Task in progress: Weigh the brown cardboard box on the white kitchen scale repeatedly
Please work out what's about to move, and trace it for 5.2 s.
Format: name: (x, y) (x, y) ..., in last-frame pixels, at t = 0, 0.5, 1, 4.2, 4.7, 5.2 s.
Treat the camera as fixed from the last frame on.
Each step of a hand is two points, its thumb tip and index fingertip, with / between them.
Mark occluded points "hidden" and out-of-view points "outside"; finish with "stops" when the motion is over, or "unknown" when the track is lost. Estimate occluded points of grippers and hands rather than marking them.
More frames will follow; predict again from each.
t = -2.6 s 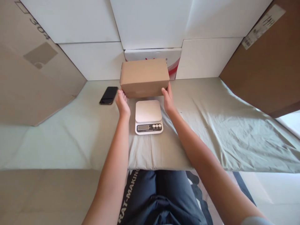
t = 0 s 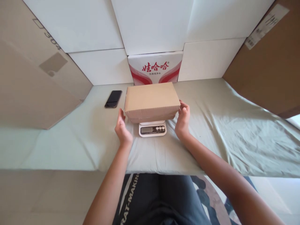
brown cardboard box: (152, 103) (152, 103) (152, 103) (149, 89) (149, 88) (149, 83)
left hand: (120, 119)/(120, 109) (120, 118)/(120, 109) (120, 117)/(120, 108) (125, 92)/(130, 90) unknown
right hand: (183, 108)/(179, 104) (178, 105)/(178, 111) (179, 105)/(179, 112) (169, 90)/(167, 85) (168, 90)/(163, 87) (169, 89)/(167, 78)

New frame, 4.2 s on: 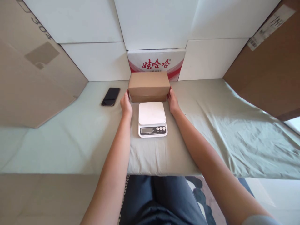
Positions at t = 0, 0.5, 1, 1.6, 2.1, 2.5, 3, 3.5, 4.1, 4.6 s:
brown cardboard box: (149, 87) (149, 87) (150, 81) (154, 101) stops
right hand: (171, 88)/(167, 84) (170, 89)/(164, 85) (172, 88)/(169, 77) (178, 114)/(175, 100) (177, 113)/(174, 100) (177, 113)/(174, 100) (185, 106)/(183, 112) (187, 104)/(182, 107) (187, 104)/(180, 103) (187, 105)/(179, 103)

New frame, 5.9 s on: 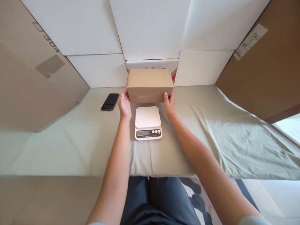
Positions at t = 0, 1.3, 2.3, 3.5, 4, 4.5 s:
brown cardboard box: (150, 86) (148, 92) (148, 83) (149, 105) stops
left hand: (120, 92)/(128, 89) (121, 94)/(125, 92) (126, 93)/(129, 91) (123, 119)/(126, 111) (120, 120)/(120, 110) (108, 115)/(114, 104)

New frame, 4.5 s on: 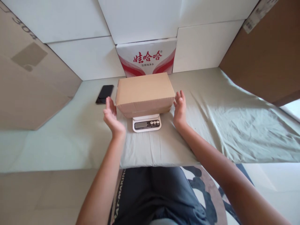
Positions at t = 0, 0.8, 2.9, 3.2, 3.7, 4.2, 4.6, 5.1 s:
brown cardboard box: (145, 95) (145, 95) (145, 95) (145, 95) (143, 80) (143, 74) (141, 86) (146, 94)
left hand: (103, 108)/(108, 97) (98, 109)/(111, 96) (112, 86)/(125, 83) (108, 89)/(121, 84) (117, 88)/(127, 84) (115, 86)/(126, 81) (108, 119)/(120, 98) (114, 119)/(123, 103)
right hand: (180, 98)/(181, 89) (179, 98)/(177, 90) (167, 80)/(166, 76) (169, 80)/(166, 78) (163, 82)/(159, 78) unknown

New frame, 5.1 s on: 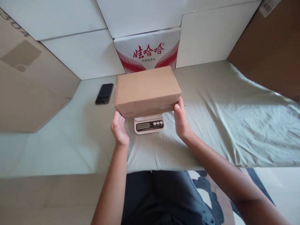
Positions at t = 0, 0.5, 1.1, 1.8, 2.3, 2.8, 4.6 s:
brown cardboard box: (147, 92) (147, 94) (147, 94) (148, 93) (144, 80) (146, 78) (148, 79)
left hand: (112, 122)/(122, 103) (96, 124)/(103, 104) (102, 118)/(109, 102) (114, 117)/(125, 103) (106, 100)/(122, 93) (120, 86)/(130, 85) (122, 86)/(131, 85)
right hand: (176, 103)/(171, 90) (202, 97)/(198, 84) (195, 95)/(188, 88) (181, 100)/(170, 91) (178, 88)/(170, 75) (163, 81)/(164, 71) (165, 81)/(165, 74)

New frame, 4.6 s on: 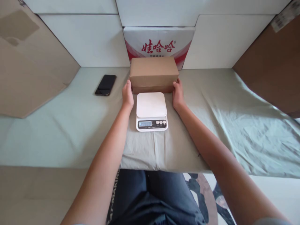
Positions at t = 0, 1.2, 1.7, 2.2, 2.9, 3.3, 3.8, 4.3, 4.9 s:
brown cardboard box: (154, 75) (151, 75) (145, 64) (152, 90) (153, 89) (153, 90) (153, 90) (154, 90) (156, 90)
left hand: (127, 79)/(135, 79) (126, 79)/(133, 82) (108, 87)/(116, 79) (120, 112)/(126, 104) (117, 111)/(124, 101) (111, 107)/(123, 99) (114, 105)/(124, 98) (114, 109)/(117, 95) (121, 108)/(128, 100)
right hand: (172, 80)/(171, 73) (166, 85)/(166, 77) (173, 90)/(174, 68) (175, 115)/(178, 94) (181, 114)/(187, 93) (186, 109)/(190, 93) (182, 107)/(182, 95) (183, 108)/(179, 93) (183, 110)/(178, 93)

